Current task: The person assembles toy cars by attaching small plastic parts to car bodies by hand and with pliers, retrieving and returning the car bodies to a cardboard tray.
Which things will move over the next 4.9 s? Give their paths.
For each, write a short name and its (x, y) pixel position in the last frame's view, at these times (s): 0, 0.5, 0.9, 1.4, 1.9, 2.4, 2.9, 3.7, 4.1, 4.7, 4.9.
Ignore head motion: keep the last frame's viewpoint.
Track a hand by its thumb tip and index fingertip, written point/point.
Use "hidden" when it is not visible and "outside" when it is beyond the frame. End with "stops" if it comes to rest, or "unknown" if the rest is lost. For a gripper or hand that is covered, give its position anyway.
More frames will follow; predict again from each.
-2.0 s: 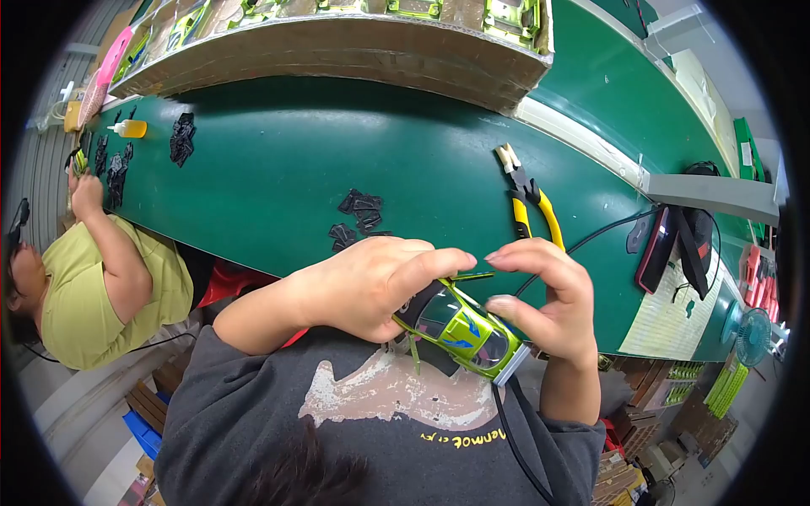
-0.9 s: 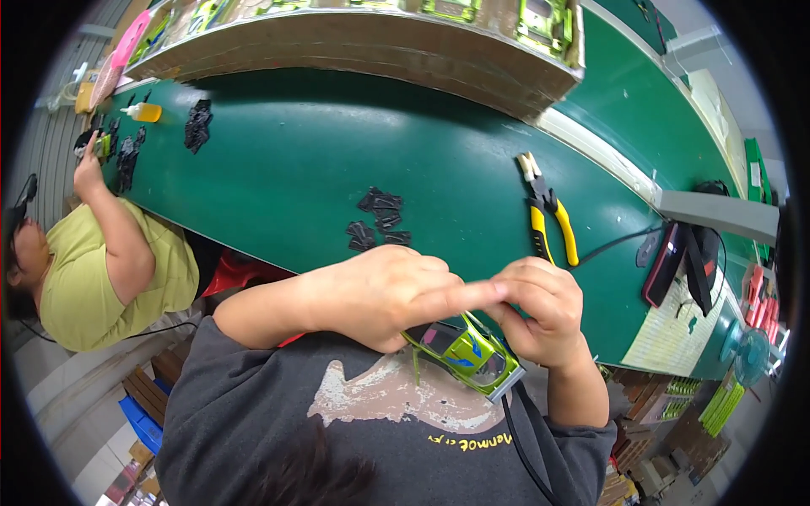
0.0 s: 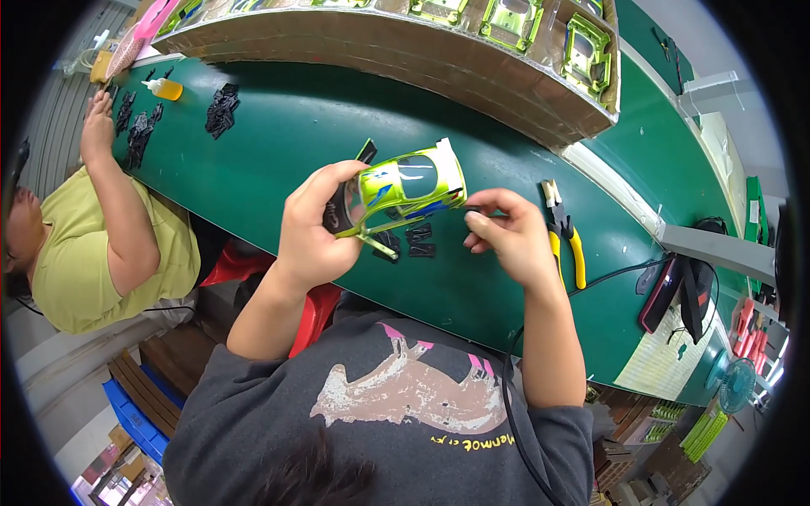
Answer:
lime green toy car body: (395, 190) (500, 210) (515, 229) (509, 233) (514, 239) (518, 249) (514, 244) (520, 247) (525, 262) (520, 261) (515, 259)
small black plastic door panel: (471, 209) (511, 246) (498, 267) (490, 271) (493, 284) (501, 290) (509, 297) (512, 303) (511, 314) (494, 310) (493, 307)
left hand: (354, 211)/(361, 168) (447, 225)/(472, 187) (457, 231)/(488, 199) (447, 239)/(481, 204) (451, 247)/(485, 210) (470, 281)/(523, 273) (483, 291)/(494, 287) (481, 293)/(492, 291) (481, 302)/(497, 302) (475, 287)/(510, 240) (466, 280)/(508, 238)
right hand: (465, 217)/(461, 202) (519, 255)/(524, 241) (508, 272)/(513, 260) (496, 281)/(500, 265) (478, 295)/(486, 278) (496, 293)/(504, 286) (497, 305)/(518, 294) (497, 304)/(520, 297) (497, 316)/(518, 307) (497, 315)/(510, 308) (498, 310)/(510, 305)

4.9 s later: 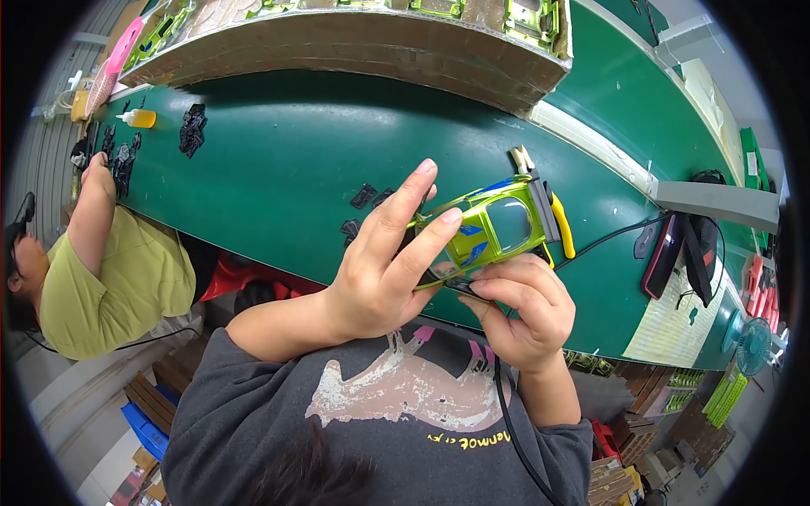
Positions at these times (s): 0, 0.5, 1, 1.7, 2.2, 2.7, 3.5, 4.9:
lime green toy car body: (481, 233) (478, 249) (475, 244) (487, 240) (478, 239) (480, 254) (482, 250) (482, 233)
small black plastic door panel: (464, 287) (470, 299) (466, 298) (485, 300) (472, 299) (460, 301) (460, 293) (479, 294)
left hand: (437, 262)/(463, 211) (444, 275)/(454, 258) (438, 271)/(450, 259) (452, 280)/(461, 290) (444, 288)/(451, 289) (419, 266)/(437, 213) (432, 270)/(455, 205) (448, 289)/(453, 282)
right hand: (472, 290)/(480, 283) (474, 302)/(482, 290) (468, 305)/(471, 285) (474, 301)/(490, 288) (468, 301)/(483, 293) (475, 303)/(478, 298) (473, 292)/(466, 271) (471, 298)/(488, 289)

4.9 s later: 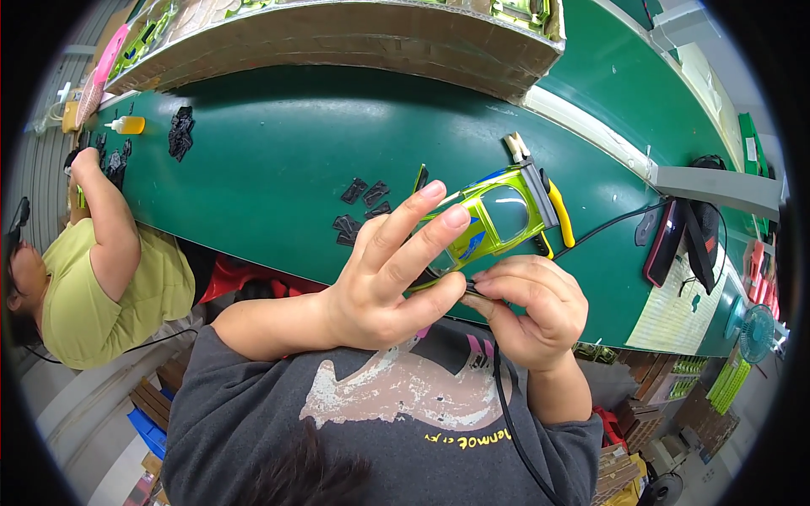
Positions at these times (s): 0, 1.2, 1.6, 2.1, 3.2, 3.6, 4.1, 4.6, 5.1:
lime green toy car body: (476, 225) (479, 237) (464, 214) (472, 224) (465, 226) (463, 201) (475, 216) (452, 247) (454, 244)
small black plastic door panel: (475, 288) (458, 283) (473, 271) (471, 280) (473, 276) (467, 256) (455, 267) hidden hidden
left hand: (443, 284)/(447, 277) (435, 261)/(415, 168) (425, 260)/(405, 148) (432, 264)/(417, 153) (423, 253)/(409, 134) (420, 238)/(378, 113) (432, 246)/(407, 128) (428, 265)/(431, 147) (411, 254)/(435, 203)
right hand: (467, 293)/(484, 283) (465, 281)/(466, 270) (460, 282)/(483, 265) (454, 280)/(470, 272) (462, 294)/(485, 163) (468, 279)/(477, 246) (460, 270)/(465, 256) (471, 285)/(449, 185) (457, 291)/(454, 188)

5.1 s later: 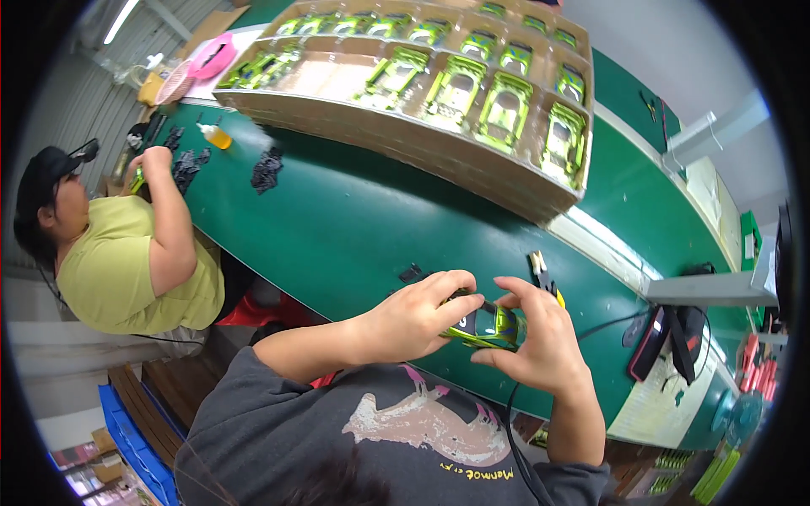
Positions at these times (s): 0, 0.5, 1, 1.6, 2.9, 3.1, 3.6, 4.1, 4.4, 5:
lime green toy car body: (483, 323) (306, 48) (343, 76) (343, 73) (343, 73) (343, 73) hidden hidden hidden hidden
lime green toy car body: (571, 85) (571, 85) (571, 85) (562, 86) (467, 337) (468, 338) (473, 300) (465, 271) (436, 248) (426, 239)
left hand: (449, 326)/(478, 291) (297, 24)/(305, 17) (344, 51)/(342, 46) (367, 202)/(369, 168) (472, 316)/(459, 312) (472, 320)/(460, 315) (462, 293)/(469, 282) (446, 251)/(452, 234) (411, 233)/(418, 217) (390, 221)/(404, 212)
right hand: (478, 358)/(493, 283) (492, 325)/(520, 267) (560, 191)/(571, 175) (555, 69)/(574, 71) (482, 339)/(477, 315) (487, 336)/(482, 310) (500, 319)/(510, 309) (464, 309)/(474, 294) (444, 312)/(452, 292) (426, 324)/(427, 314)

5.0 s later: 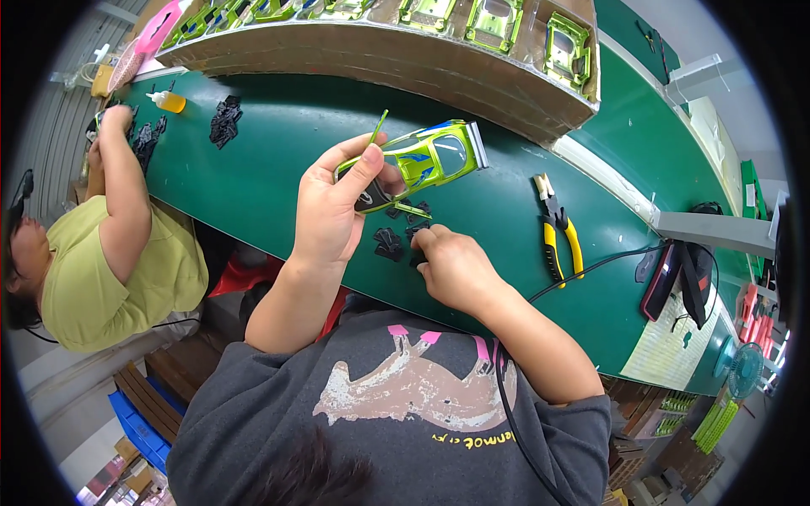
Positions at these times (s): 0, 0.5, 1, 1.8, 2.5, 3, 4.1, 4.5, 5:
lime green toy car body: (413, 166) (460, 178) (505, 204) (503, 211) (520, 215) (534, 216) (523, 227) (525, 235) (500, 213)
small black plastic door panel: (418, 257) (499, 242) (485, 245) (483, 254) (487, 259) (515, 273) (499, 281) (494, 283) (468, 272)
left hand: (366, 148)/(382, 137) (409, 153)/(426, 147) (458, 180)/(466, 172) (454, 190)/(462, 177) (472, 212)/(468, 175) (476, 266)/(490, 253) (475, 276)/(500, 180) (473, 258)/(492, 203) (475, 243)/(474, 192)
right hand: (422, 266)/(422, 255) (508, 236)/(503, 224) (495, 250)/(496, 236) (475, 270)/(481, 251) (492, 264)/(499, 257) (512, 269)/(526, 270) (500, 285)/(522, 284) (480, 284)/(504, 277) (501, 291)/(523, 271)

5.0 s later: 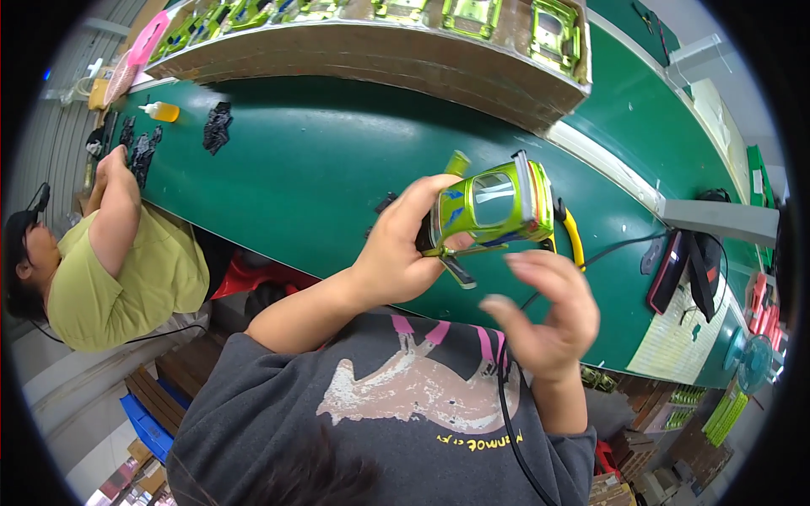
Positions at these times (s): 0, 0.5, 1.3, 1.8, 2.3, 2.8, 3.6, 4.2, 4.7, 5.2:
lime green toy car body: (481, 210) (412, 189) (281, 224) (300, 204) (443, 227) (441, 245) (438, 277) (480, 310) (492, 313) (496, 321)
small black plastic door panel: (458, 271) (363, 211) hidden hidden (417, 264) (420, 284) (408, 316) (441, 340) (450, 343) (454, 353)
pile of black plastic parts: (216, 128) (216, 128) (278, 129) (330, 135) (437, 153) (449, 147) stops
small black plastic door panel: hidden hidden hidden hidden hidden (471, 168) (499, 167) (491, 267) (499, 263) (503, 270)
left hand: (464, 240)/(461, 187) (416, 235)/(445, 205) (293, 232)/(271, 217) (308, 221)/(293, 194) (421, 243)/(426, 206) (397, 248)/(424, 215) (400, 262)/(429, 228) (451, 297)/(490, 233) (463, 295)/(500, 221) (460, 314)/(508, 239)
right hand: (492, 291)/(513, 270) (499, 218)/(503, 210) (218, 149)/(212, 127) (332, 142)/(322, 125) (453, 150)/(442, 130) (471, 178)/(494, 170) (502, 176)/(504, 175) (506, 272)/(507, 255) (510, 266)/(520, 259) (510, 275)/(528, 270)

